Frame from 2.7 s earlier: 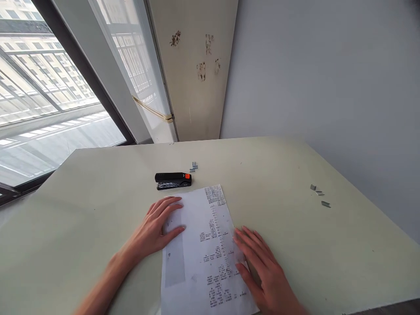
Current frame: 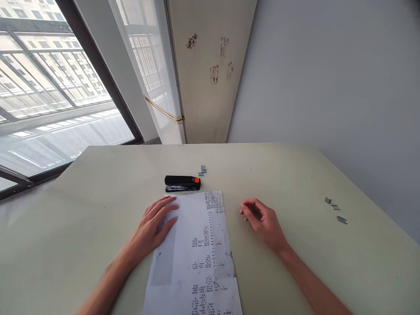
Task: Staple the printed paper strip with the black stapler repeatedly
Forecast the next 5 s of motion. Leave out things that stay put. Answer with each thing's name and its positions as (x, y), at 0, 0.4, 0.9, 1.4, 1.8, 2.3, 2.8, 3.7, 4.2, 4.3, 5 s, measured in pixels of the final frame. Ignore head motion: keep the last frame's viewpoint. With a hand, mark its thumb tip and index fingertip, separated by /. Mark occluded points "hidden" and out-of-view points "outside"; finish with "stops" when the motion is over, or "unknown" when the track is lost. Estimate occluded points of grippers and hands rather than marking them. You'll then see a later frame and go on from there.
black stapler with orange button: (182, 183) (182, 183) (182, 183) (182, 183) (182, 183) (181, 185) (236, 205) (266, 227) stops
left hand: (175, 220)/(179, 209) (165, 213)/(170, 207) (164, 211)/(166, 209) (164, 212)/(166, 211) (166, 214)/(169, 215) (166, 215)/(168, 217) (173, 220)/(174, 216) (241, 236)/(239, 226) (249, 232)/(245, 227) stops
right hand: (243, 206)/(242, 211) (244, 207)/(242, 212) (244, 206)/(243, 210) (244, 206)/(243, 210) (198, 194)/(193, 181) (184, 188)/(184, 183) (240, 211)/(239, 205) (283, 222)/(274, 217) (290, 216)/(279, 214) (290, 215)/(279, 215) (294, 212)/(290, 214)

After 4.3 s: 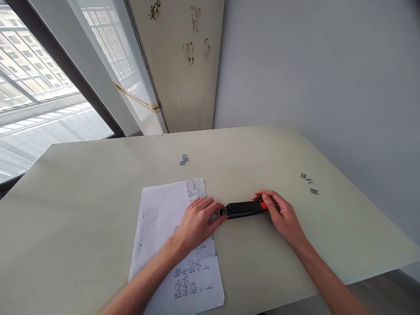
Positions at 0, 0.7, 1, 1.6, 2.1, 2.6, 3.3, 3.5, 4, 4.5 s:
left hand: (227, 216)/(224, 212) (226, 215)/(224, 212) (226, 216)/(224, 211) (226, 216)/(224, 211) (226, 216)/(225, 211) (226, 215)/(225, 212) (228, 217)/(225, 211) (221, 215)/(220, 212) (208, 214)/(206, 204) (185, 165)/(181, 167)
right hand: (264, 195)/(256, 196) (267, 192)/(264, 194) (265, 189)/(261, 192) (260, 194)/(253, 194) (261, 193)/(252, 194) (261, 194)/(252, 194) (260, 196)/(251, 195) (244, 215)/(243, 206) (246, 212)/(246, 205) (246, 210)/(246, 202)

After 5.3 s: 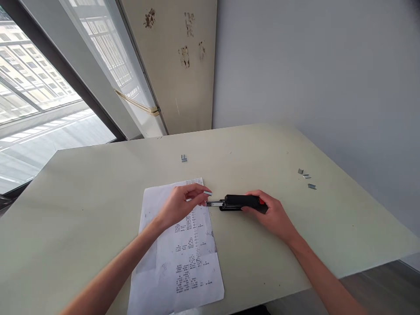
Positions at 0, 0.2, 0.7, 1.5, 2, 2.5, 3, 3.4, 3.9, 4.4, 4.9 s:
printed white paper: (175, 238) (175, 238) (175, 238) (175, 238) (175, 238) (175, 238) (175, 238) (175, 238) (174, 238) (180, 246) (194, 249)
left hand: (209, 195)/(210, 195) (208, 194)/(213, 190) (207, 190)/(211, 192) (210, 207)/(216, 206) (205, 206)/(218, 205) (206, 207)/(212, 202) (231, 211)/(224, 203) (231, 209)/(223, 203) (190, 185)/(184, 180) (196, 188)/(191, 191) (207, 191)/(201, 185)

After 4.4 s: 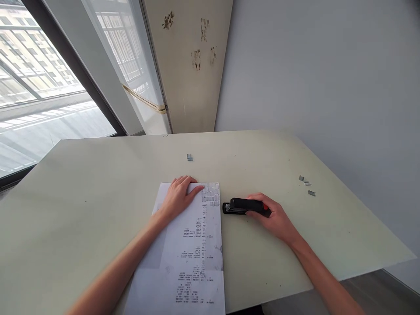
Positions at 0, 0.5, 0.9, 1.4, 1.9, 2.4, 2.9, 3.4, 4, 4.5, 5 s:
black stapler with orange button: (247, 207) (248, 207) (247, 208) (240, 206) (238, 207) stops
printed white paper: (184, 242) (199, 245) (201, 255) stops
left hand: (202, 186)/(196, 188) (212, 189)/(206, 183) (220, 236)/(225, 215) (229, 244)/(236, 221) stops
right hand: (246, 211)/(245, 203) (246, 211)/(245, 204) (251, 191)/(244, 192) (234, 184)/(229, 184) (228, 185)/(224, 185) (224, 183)/(221, 185) (225, 182)/(222, 188) (225, 185)/(221, 190) (225, 187)/(222, 193) (226, 185)/(223, 190) (227, 184)/(223, 188)

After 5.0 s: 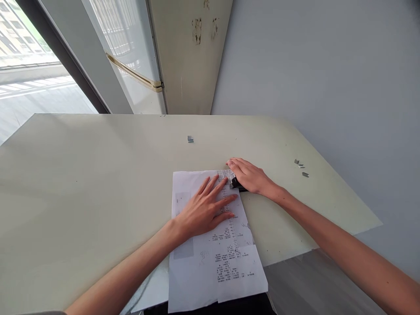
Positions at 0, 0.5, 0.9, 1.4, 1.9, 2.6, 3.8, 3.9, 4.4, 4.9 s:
black stapler with orange button: (239, 185) (238, 186) (236, 186) (235, 186) (233, 185) (244, 179) (200, 151) stops
printed white paper: (210, 229) (210, 229) (210, 229) (210, 229) (210, 229) (194, 230) (221, 227) (240, 225) (267, 191) (268, 171)
left hand: (234, 216)/(238, 197) (235, 216)/(238, 197) (236, 217)/(238, 198) (236, 216)/(240, 197) (229, 219)/(235, 198) (177, 186)/(163, 177) (201, 183)/(190, 179) (217, 180)/(207, 177) (200, 152)/(197, 136) (195, 156)/(188, 140)
right hand: (231, 162)/(225, 168) (229, 163)/(224, 169) (228, 164)/(224, 171) (225, 168)/(221, 167) (222, 165)/(218, 163) (253, 183)/(246, 174) (252, 215)/(242, 203) (253, 227)/(248, 207) (271, 193)/(269, 174) (268, 178)/(264, 163)

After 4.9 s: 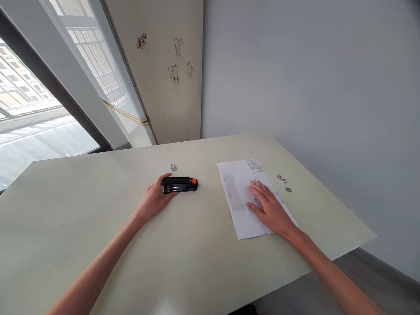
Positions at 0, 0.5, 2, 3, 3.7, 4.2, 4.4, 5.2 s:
black stapler with orange button: (180, 185) (185, 201) (185, 214) (200, 219) (195, 219) (170, 189) (163, 186) (166, 179)
small strip of staples: hidden hidden hidden hidden hidden (146, 230) (146, 230) (264, 193)
left hand: (177, 190)/(171, 174) (179, 208)/(177, 196) (131, 191)/(149, 191) (158, 219)/(163, 208) (181, 233)/(188, 222) (146, 213)/(152, 209) (141, 213)/(154, 208) (171, 212)/(184, 213)
right hand: (249, 204)/(246, 188) (213, 202)/(209, 195) (184, 217)/(189, 214) (200, 224)/(204, 211) (199, 224)/(198, 213) (174, 191)/(172, 182) (169, 190)/(170, 176) (266, 195)/(269, 186)

